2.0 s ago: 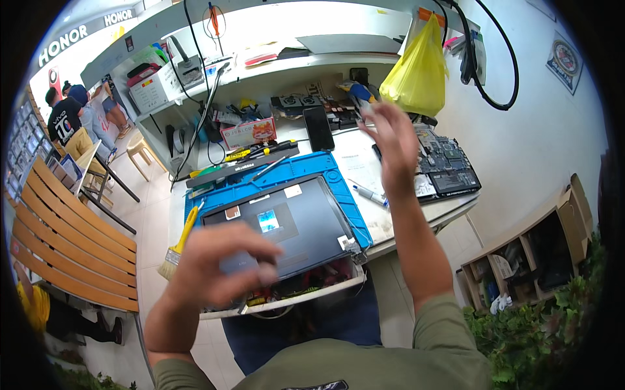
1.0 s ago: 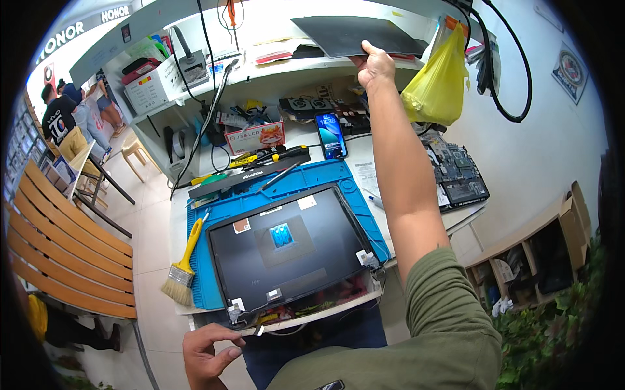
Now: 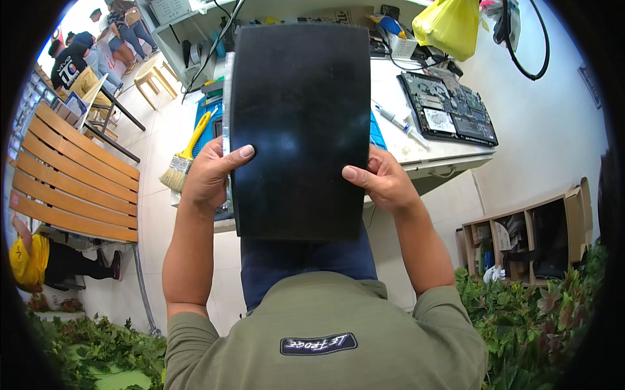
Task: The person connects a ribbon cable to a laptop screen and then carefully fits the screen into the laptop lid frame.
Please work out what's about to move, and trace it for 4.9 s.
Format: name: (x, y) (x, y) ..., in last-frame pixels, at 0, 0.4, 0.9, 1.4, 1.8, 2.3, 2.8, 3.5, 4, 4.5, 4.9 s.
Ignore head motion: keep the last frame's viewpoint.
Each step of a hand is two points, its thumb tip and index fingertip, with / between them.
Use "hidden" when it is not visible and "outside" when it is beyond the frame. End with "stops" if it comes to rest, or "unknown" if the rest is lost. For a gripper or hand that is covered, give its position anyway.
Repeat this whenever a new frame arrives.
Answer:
laptop screen panel: (300, 130) (178, 98) (375, 182) (396, 185) (422, 204) (406, 204) (408, 204) (409, 199) (403, 194) (397, 186) (393, 186)
display ribbon cable: (271, 183) (271, 183) (271, 183) (271, 183) (271, 183) (271, 183) (271, 183) (271, 183) (271, 183) (316, 168) (314, 171)
left hand: (245, 149)/(252, 132) (138, 149)/(136, 134) (298, 166)/(323, 160) (243, 136)/(241, 111) (251, 119)/(247, 107) (245, 113)/(244, 107) (241, 113)/(247, 110) (243, 119)/(244, 115) (247, 127)/(241, 120) (313, 178)/(319, 159) (313, 181)/(309, 170)
right hand: (346, 168)/(334, 151) (396, 121)/(366, 113) (428, 143)/(397, 137) (443, 221)/(431, 185) (456, 244)/(449, 214) (440, 239)/(432, 209) (443, 242)/(435, 210) (449, 238)/(444, 210) (442, 229)/(438, 204) (435, 219)/(433, 193) (431, 218)/(428, 192)

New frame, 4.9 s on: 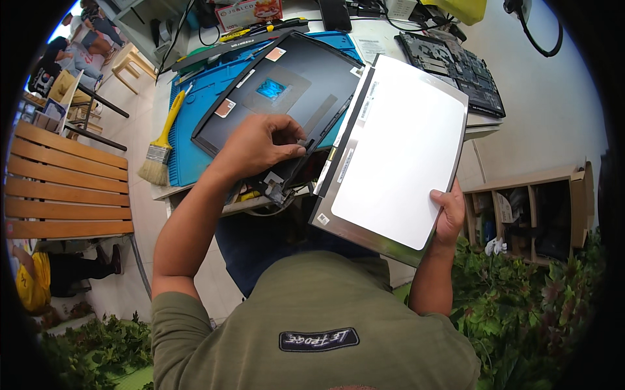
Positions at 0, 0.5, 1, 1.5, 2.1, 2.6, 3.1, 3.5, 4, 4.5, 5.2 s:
laptop screen panel: (395, 158) (391, 155) (388, 150) (382, 150) (380, 152) (384, 155) (383, 151) (383, 149) (383, 146) (383, 145) (385, 135)
left hand: (302, 154)/(298, 141) (305, 148)/(302, 134) (298, 152)/(285, 148) (299, 151)/(293, 147) (297, 156)/(292, 153) (297, 161)/(288, 156) (305, 160)/(301, 152) (304, 160)/(304, 149) (302, 157)/(302, 151) (305, 156)/(303, 148) (304, 151)/(301, 144)
right hand: (438, 193)/(434, 163) (434, 190)/(429, 159) (431, 187)/(427, 153) (425, 191)/(421, 157) (422, 193)/(418, 158) (426, 196)/(423, 162) (425, 192)/(421, 159) (423, 189)/(421, 155) (424, 186)/(421, 151) (423, 185)/(420, 150) (431, 169)/(422, 138)

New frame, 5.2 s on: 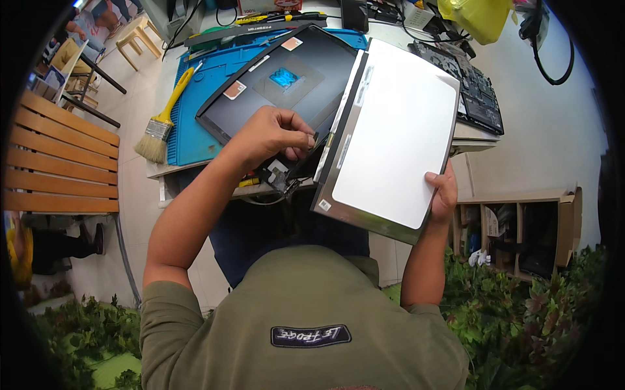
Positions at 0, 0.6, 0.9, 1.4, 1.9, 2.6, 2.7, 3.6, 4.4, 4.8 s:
laptop screen panel: (391, 138) (375, 140) (375, 136) (375, 134) (374, 134) (375, 136) (374, 136) stops
right hand: (432, 175)/(426, 145) (417, 171)/(411, 142) (417, 172)/(411, 142) (417, 167)/(410, 136) stops

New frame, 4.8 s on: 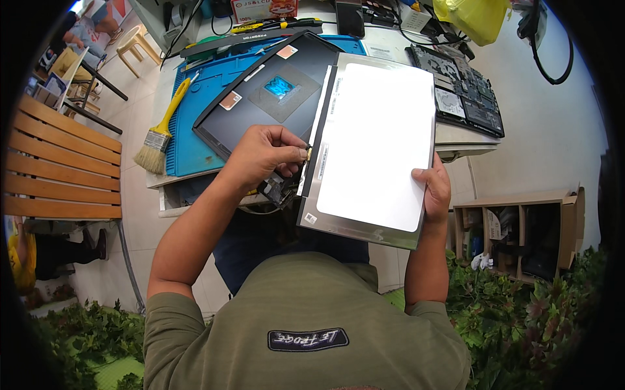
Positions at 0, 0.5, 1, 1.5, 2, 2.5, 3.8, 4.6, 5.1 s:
left hand: (306, 153)/(303, 149) (305, 152)/(297, 153) (303, 149)/(295, 154) stops
right hand: (418, 172)/(410, 142) (418, 175)/(413, 143) (418, 185)/(400, 169) (411, 197)/(405, 183) (413, 201)/(399, 164) (414, 200)/(398, 164) (416, 198)/(398, 164) (415, 196)/(397, 163) (419, 190)/(399, 164)

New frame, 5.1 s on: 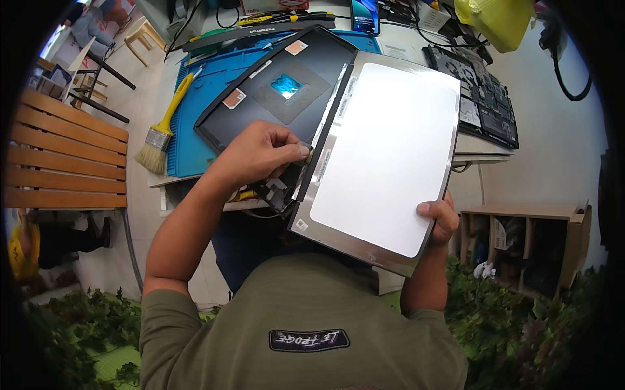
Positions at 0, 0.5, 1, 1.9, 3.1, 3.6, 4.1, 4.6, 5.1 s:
laptop screen panel: (382, 159) (380, 159) (379, 160) (380, 159) (380, 160) (385, 169) (398, 186) (396, 181) (361, 144)
display ribbon cable: (309, 153) (309, 153) (310, 153) (307, 155) (312, 157) (315, 166) (315, 166) (315, 166) hidden
left hand: (309, 149)/(298, 161) (309, 148)/(302, 163) (311, 150)/(305, 162) (307, 140)/(303, 147) (319, 159)/(315, 142) (307, 145)/(305, 130) (319, 255)/(329, 178) (333, 232)/(355, 203) (298, 202)/(303, 176)
right hand: (429, 204)/(410, 174) (429, 201)/(410, 174) (428, 204)/(409, 174) (424, 208)/(413, 174) (423, 215)/(412, 172) (432, 214)/(415, 178) (432, 224)/(418, 184) (414, 221)/(407, 166) (441, 138)/(443, 105)

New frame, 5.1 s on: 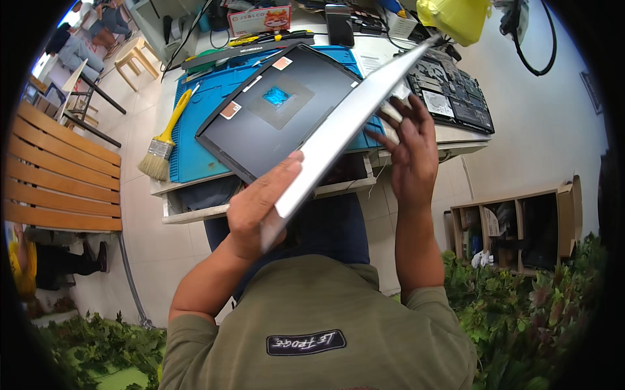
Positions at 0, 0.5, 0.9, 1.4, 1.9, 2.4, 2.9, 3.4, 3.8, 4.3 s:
laptop screen panel: (342, 132) (286, 97) (276, 96) (286, 96) (295, 99) (301, 101) (302, 110) (298, 112) stops
dark laptop lid frame: (285, 113) (285, 113) (285, 113) (285, 113) (285, 113) (285, 113) (231, 156) (227, 154) (223, 153) (222, 147)
left hand: (293, 189)/(296, 161) (243, 145)/(238, 134) (233, 130)/(225, 113) (227, 119)/(226, 107) (235, 135)/(231, 111) (234, 131)/(210, 95) (224, 125)/(216, 110) (217, 122)/(215, 115) (206, 124)/(213, 117) (197, 128)/(212, 118)
right hand: (410, 120)/(410, 96) (375, 61)/(373, 46) (370, 59)/(365, 50) (373, 59)/(370, 51) (379, 65)/(378, 59) (378, 70)/(378, 66) (374, 72)/(374, 69) (366, 73)/(368, 71) (362, 74)/(364, 73) (363, 78)/(364, 76)

